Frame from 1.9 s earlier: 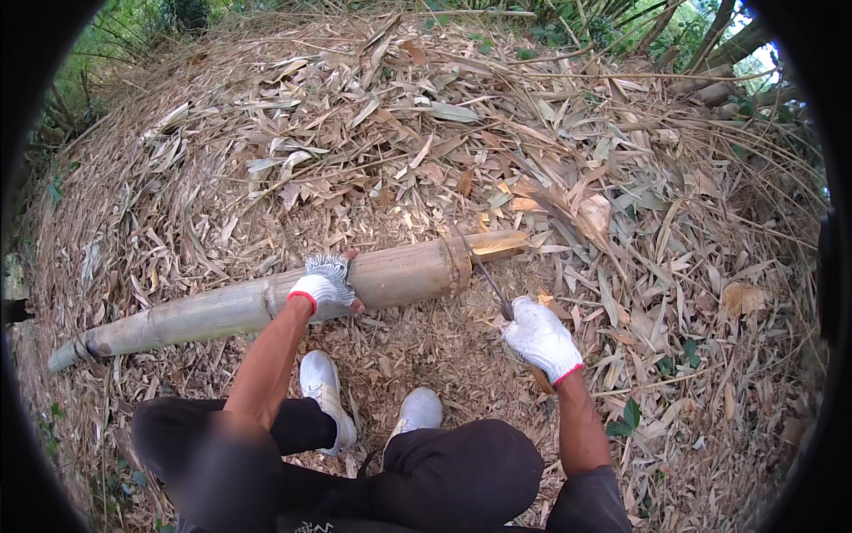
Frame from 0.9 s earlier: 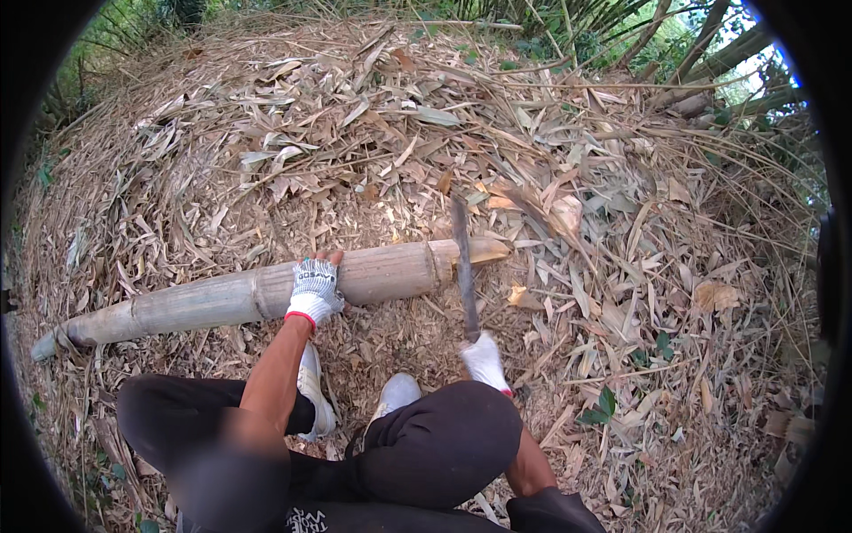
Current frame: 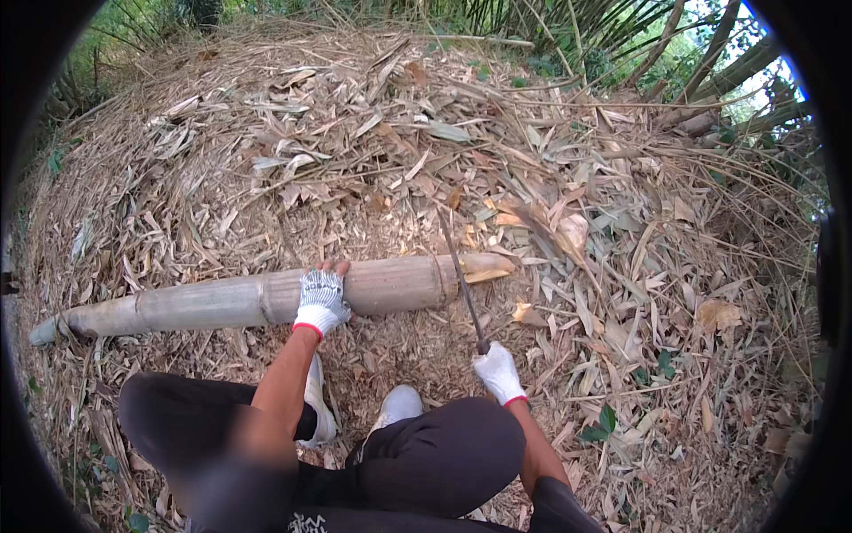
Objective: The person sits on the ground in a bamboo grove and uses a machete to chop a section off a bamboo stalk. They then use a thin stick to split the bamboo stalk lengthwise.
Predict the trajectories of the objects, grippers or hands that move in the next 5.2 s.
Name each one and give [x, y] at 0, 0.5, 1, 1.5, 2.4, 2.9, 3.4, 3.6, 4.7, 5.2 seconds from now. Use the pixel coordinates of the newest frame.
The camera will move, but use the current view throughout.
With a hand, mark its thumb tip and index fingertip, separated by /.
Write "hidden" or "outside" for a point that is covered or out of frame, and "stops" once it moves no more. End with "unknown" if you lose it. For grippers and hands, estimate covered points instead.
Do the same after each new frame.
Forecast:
machete with wooden handle: [471, 309] [537, 239] [467, 314] [801, 390] [786, 349] [481, 307] [453, 278] [430, 276] [427, 268] [524, 208]
left hand: [351, 315]/[345, 265] [349, 309]/[340, 256] [348, 314]/[342, 262] [347, 317]/[342, 262] [348, 317]/[341, 262] [351, 298]/[336, 263] [349, 262]/[340, 263] [346, 264]/[333, 264] [350, 264]/[325, 261] [354, 321]/[332, 269]
right hand: [478, 355]/[483, 354] [524, 315]/[534, 310] [459, 358]/[462, 363] [718, 401]/[748, 359] [722, 375]/[750, 304] [476, 353]/[481, 352] [441, 316]/[451, 318] [419, 326]/[429, 328] [421, 307]/[433, 310] [504, 290]/[518, 285]

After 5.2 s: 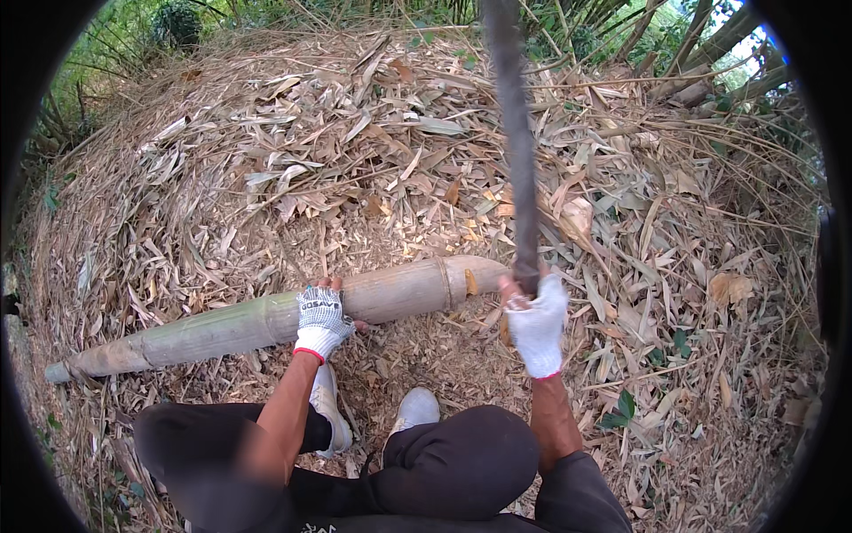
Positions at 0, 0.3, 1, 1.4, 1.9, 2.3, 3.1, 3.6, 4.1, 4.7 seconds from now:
machete with wooden handle: [523, 200] [713, 359] [712, 392] [478, 304] [773, 343] [488, 306] [504, 276] [475, 308] [678, 333] [580, 238]
left hand: [363, 328]/[336, 279] [361, 322]/[335, 274] [357, 325]/[335, 273] [357, 325]/[335, 275] [356, 325]/[335, 274] [355, 326]/[335, 276] [356, 323]/[335, 276] [354, 324]/[333, 277] [351, 328]/[329, 277] [340, 326]/[322, 276]
right hand: [510, 287]/[524, 281] [584, 307]/[600, 275] [639, 359]/[660, 328] [492, 350]/[501, 347] [738, 337]/[739, 281] [486, 346]/[490, 344] [499, 340]/[506, 332] [490, 346]/[496, 342] [580, 298]/[589, 279] [514, 310]/[524, 311]

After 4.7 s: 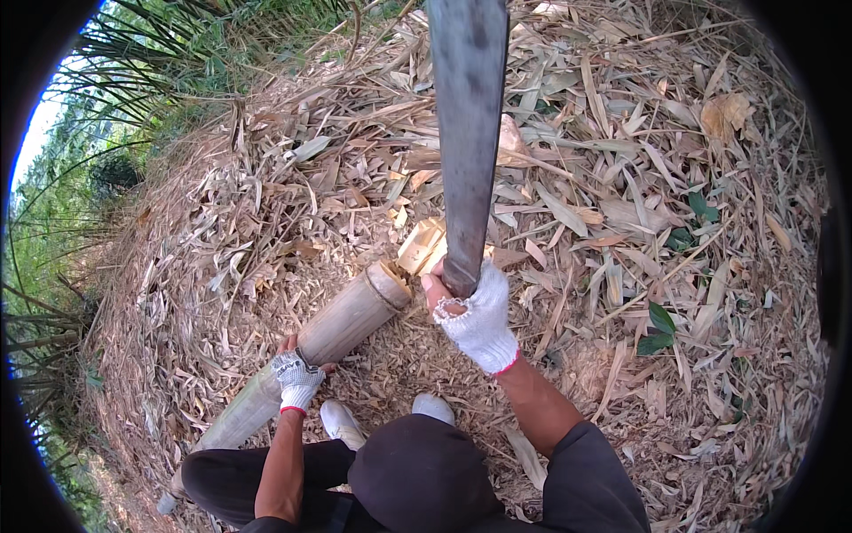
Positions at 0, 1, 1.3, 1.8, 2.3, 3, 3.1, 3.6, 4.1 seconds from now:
machete with wooden handle: [467, 173] [426, 278] [455, 333] [575, 312] [515, 360] [477, 350] stops
long thick bamboo stalk: [270, 386] [259, 393] [247, 398] [235, 388] [230, 399] [220, 407] [223, 405] [217, 412] [239, 385]
left hand: [330, 368]/[292, 336] [326, 365]/[289, 330] [324, 349]/[294, 323] [303, 302]/[292, 304] [310, 307]/[300, 300] [301, 317]/[294, 305] [296, 318]/[289, 308] [251, 332]/[252, 331] [229, 370]/[230, 375]
right hand: [429, 298]/[445, 291] [453, 346]/[463, 342] [475, 367]/[485, 363] [568, 377]/[575, 378] [523, 380]/[529, 375] [478, 325]/[484, 316] [470, 325]/[475, 314] [417, 289]/[420, 278] [387, 246]/[411, 240]

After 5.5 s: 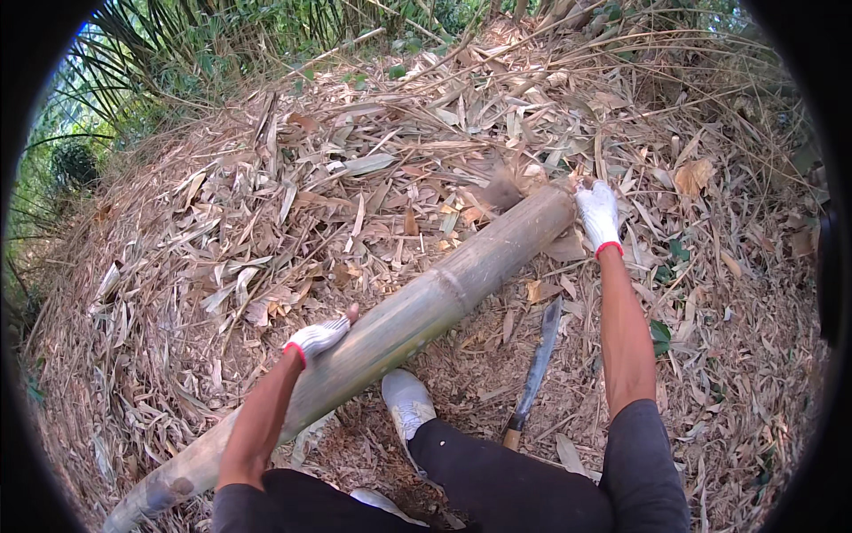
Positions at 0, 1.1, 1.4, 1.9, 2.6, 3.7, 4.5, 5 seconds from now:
long thick bamboo stalk: [339, 369] [280, 385] [299, 380] [305, 378] [298, 379] [208, 425] [209, 422] [213, 419]
left hand: [353, 308]/[343, 323] [220, 397]/[217, 399] [222, 404]/[224, 403] [224, 407]/[222, 408] [274, 354]/[270, 361] [271, 404]/[234, 367] stops
right hand: [570, 187]/[582, 186] [390, 346]/[392, 346] [363, 345]/[360, 346] [376, 350]/[368, 347] [456, 319]/[469, 305] unknown

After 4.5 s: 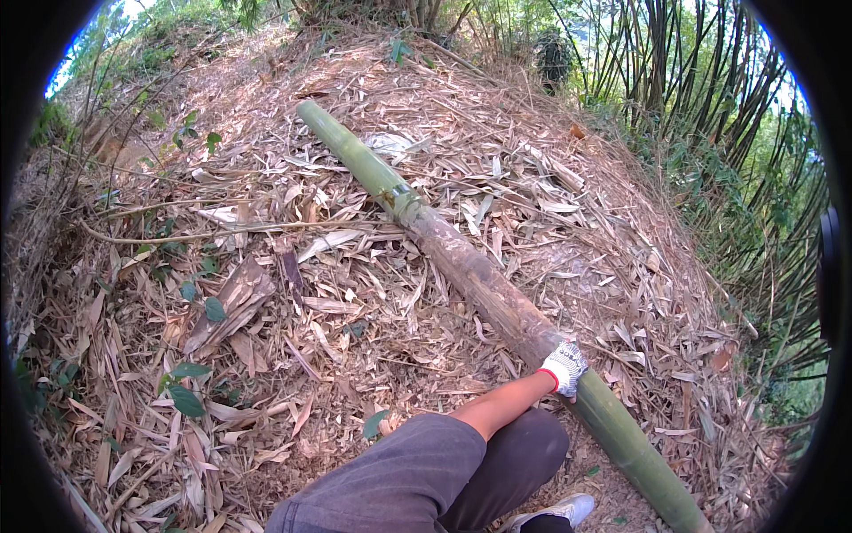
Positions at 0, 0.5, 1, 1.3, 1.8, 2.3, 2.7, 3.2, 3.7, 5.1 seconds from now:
long thick bamboo stalk: [526, 329] [533, 337] [574, 381] [575, 380] [575, 379] [583, 384] [583, 385] [578, 380] [560, 367] [534, 337]
left hand: [570, 400]/[587, 362] [569, 399]/[588, 360] [560, 394]/[581, 354] [558, 392]/[581, 352] [558, 393]/[580, 353] [557, 390]/[579, 352] [555, 388]/[579, 351] [551, 387]/[577, 352] [560, 394]/[583, 356] [564, 398]/[588, 360]

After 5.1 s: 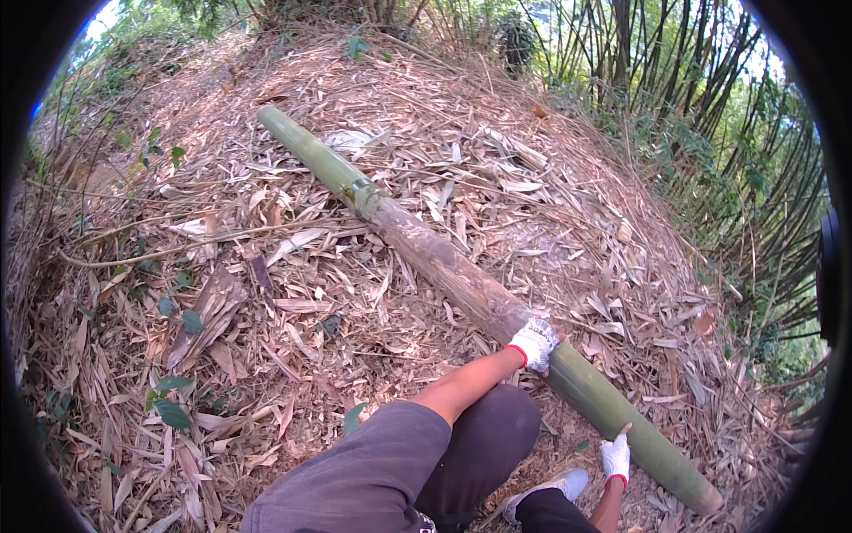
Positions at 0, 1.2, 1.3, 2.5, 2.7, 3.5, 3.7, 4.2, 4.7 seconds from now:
long thick bamboo stalk: [506, 317] [505, 318] [504, 318] [494, 308] [494, 309] [479, 297] [480, 295] [474, 288] [440, 262]
right hand: [605, 445]/[635, 422] [601, 447]/[635, 425] [601, 447]/[635, 425] [602, 446]/[635, 423] [602, 446]/[635, 422] [601, 441]/[633, 420] [601, 440]/[632, 420] [601, 438]/[634, 418] [605, 417]/[629, 403]

